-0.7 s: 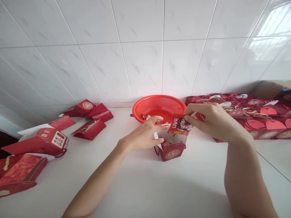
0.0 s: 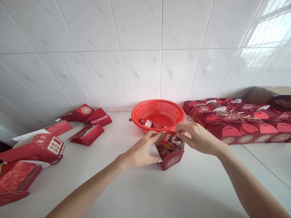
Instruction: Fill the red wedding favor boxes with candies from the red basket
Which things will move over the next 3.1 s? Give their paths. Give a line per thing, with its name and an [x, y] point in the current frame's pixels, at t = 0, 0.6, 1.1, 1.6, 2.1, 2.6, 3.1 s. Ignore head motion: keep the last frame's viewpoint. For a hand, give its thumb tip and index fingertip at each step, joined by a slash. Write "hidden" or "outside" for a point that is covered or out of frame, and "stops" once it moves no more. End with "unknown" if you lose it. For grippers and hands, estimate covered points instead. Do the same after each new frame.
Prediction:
dark red favor box with gold emblem: [170, 154] [165, 152] [161, 148] [161, 148] [163, 152] [163, 150] [162, 149]
red and yellow LOVE snack packet: [170, 140] [168, 149] [160, 146] [159, 151] [161, 156] [163, 155] [158, 147]
left hand: [161, 159]/[169, 134] [151, 161]/[164, 132] [153, 156]/[164, 128] [154, 156]/[166, 128] [154, 159]/[171, 131] [156, 160]/[170, 131] [147, 154]/[162, 130]
right hand: [179, 133]/[179, 139] [178, 138]/[175, 143] [166, 138]/[165, 143] [162, 151]/[158, 147] [167, 154]/[161, 152] [172, 148]/[165, 152] [166, 137]/[165, 144]

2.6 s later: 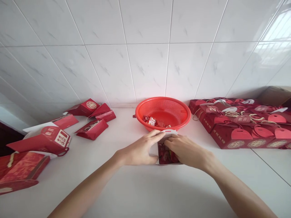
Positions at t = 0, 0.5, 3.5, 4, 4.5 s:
dark red favor box with gold emblem: [167, 150] [167, 149] [152, 153] [155, 152] [157, 149]
red and yellow LOVE snack packet: [166, 154] [162, 146] [168, 153] [172, 156] [173, 155]
left hand: [160, 159]/[176, 131] [151, 153]/[167, 129] [154, 149]/[155, 158] [150, 143]/[160, 142] [153, 142]/[165, 137]
right hand: [177, 148]/[169, 151] [172, 137]/[170, 144] [175, 143]/[169, 144] [179, 146]/[170, 147] [180, 146]/[173, 149]

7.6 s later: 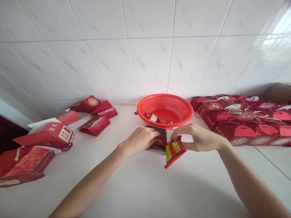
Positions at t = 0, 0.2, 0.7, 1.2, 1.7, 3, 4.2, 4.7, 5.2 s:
dark red favor box with gold emblem: [158, 142] [158, 141] [168, 143] [167, 148] [170, 149] [169, 148] [165, 148] [168, 151] [169, 154]
red and yellow LOVE snack packet: [174, 151] [174, 151] [170, 135] [168, 132] [164, 142] [167, 145] [167, 145] [167, 145] hidden
left hand: [155, 137]/[161, 141] [154, 139]/[162, 142] [154, 132]/[162, 127] [158, 130]/[159, 129] [151, 141]/[161, 139] [156, 139]/[153, 142] [157, 158]/[160, 137] [164, 159]/[160, 133] [173, 153]/[174, 136]
right hand: [181, 144]/[174, 146] [181, 143]/[175, 146] [177, 126]/[177, 130] [174, 126]/[177, 131] [169, 133]/[165, 136] [174, 133]/[173, 135] [177, 155]/[165, 133] [176, 155]/[167, 132] [170, 154]/[162, 133]

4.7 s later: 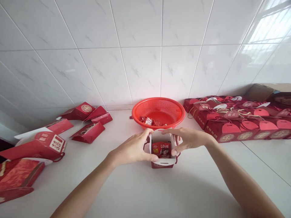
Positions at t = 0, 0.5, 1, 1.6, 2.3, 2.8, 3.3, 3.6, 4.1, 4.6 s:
dark red favor box with gold emblem: [163, 151] [163, 155] [163, 155] [159, 152] [157, 152] [159, 148] [173, 143] [177, 139] [177, 141] [171, 148]
left hand: [159, 160]/[155, 135] [167, 153]/[168, 138] [163, 152]/[161, 149] [164, 155]/[163, 133] [159, 145]/[157, 138] [153, 128]/[154, 123] [186, 123]/[185, 105] [179, 129]/[172, 104] [175, 143]/[173, 127] [171, 143]/[169, 135]
right hand: [170, 155]/[161, 134] [165, 154]/[157, 135] [168, 150]/[157, 142] [169, 152]/[167, 146] [169, 150]/[173, 149] [174, 126]/[176, 130] [165, 118]/[174, 123] [171, 112]/[178, 118] [172, 122]/[175, 120] [176, 136]/[179, 134]

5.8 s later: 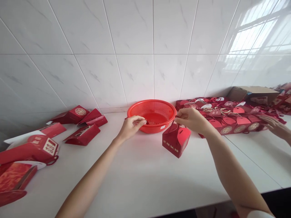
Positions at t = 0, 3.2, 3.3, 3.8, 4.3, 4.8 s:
pinkish red gift box with white interior and cord handles: [32, 150] hidden hidden [129, 136] [151, 143] [149, 151]
right hand: [174, 119]/[177, 122] [166, 158]/[162, 162] [166, 159]/[162, 162] [152, 144]/[144, 133] [163, 139]/[160, 135] [163, 133]/[161, 134]

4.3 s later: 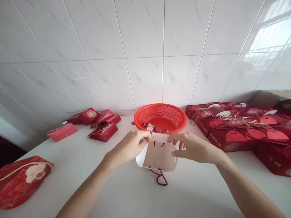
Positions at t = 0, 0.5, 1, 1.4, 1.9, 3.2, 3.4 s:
pinkish red gift box with white interior and cord handles: [158, 154] [155, 164] [159, 166] stops
left hand: [145, 140]/[147, 147] [149, 150]/[152, 154] [151, 137]/[155, 136] [151, 129]/[155, 123] [153, 141]/[153, 140] [130, 113]/[133, 112] [132, 116]/[135, 115]
right hand: [173, 152]/[168, 146] [172, 145]/[170, 145] [163, 130]/[162, 130] [170, 130]/[164, 125] [167, 134]/[164, 118] [166, 123]/[167, 122] [169, 123]/[168, 123]

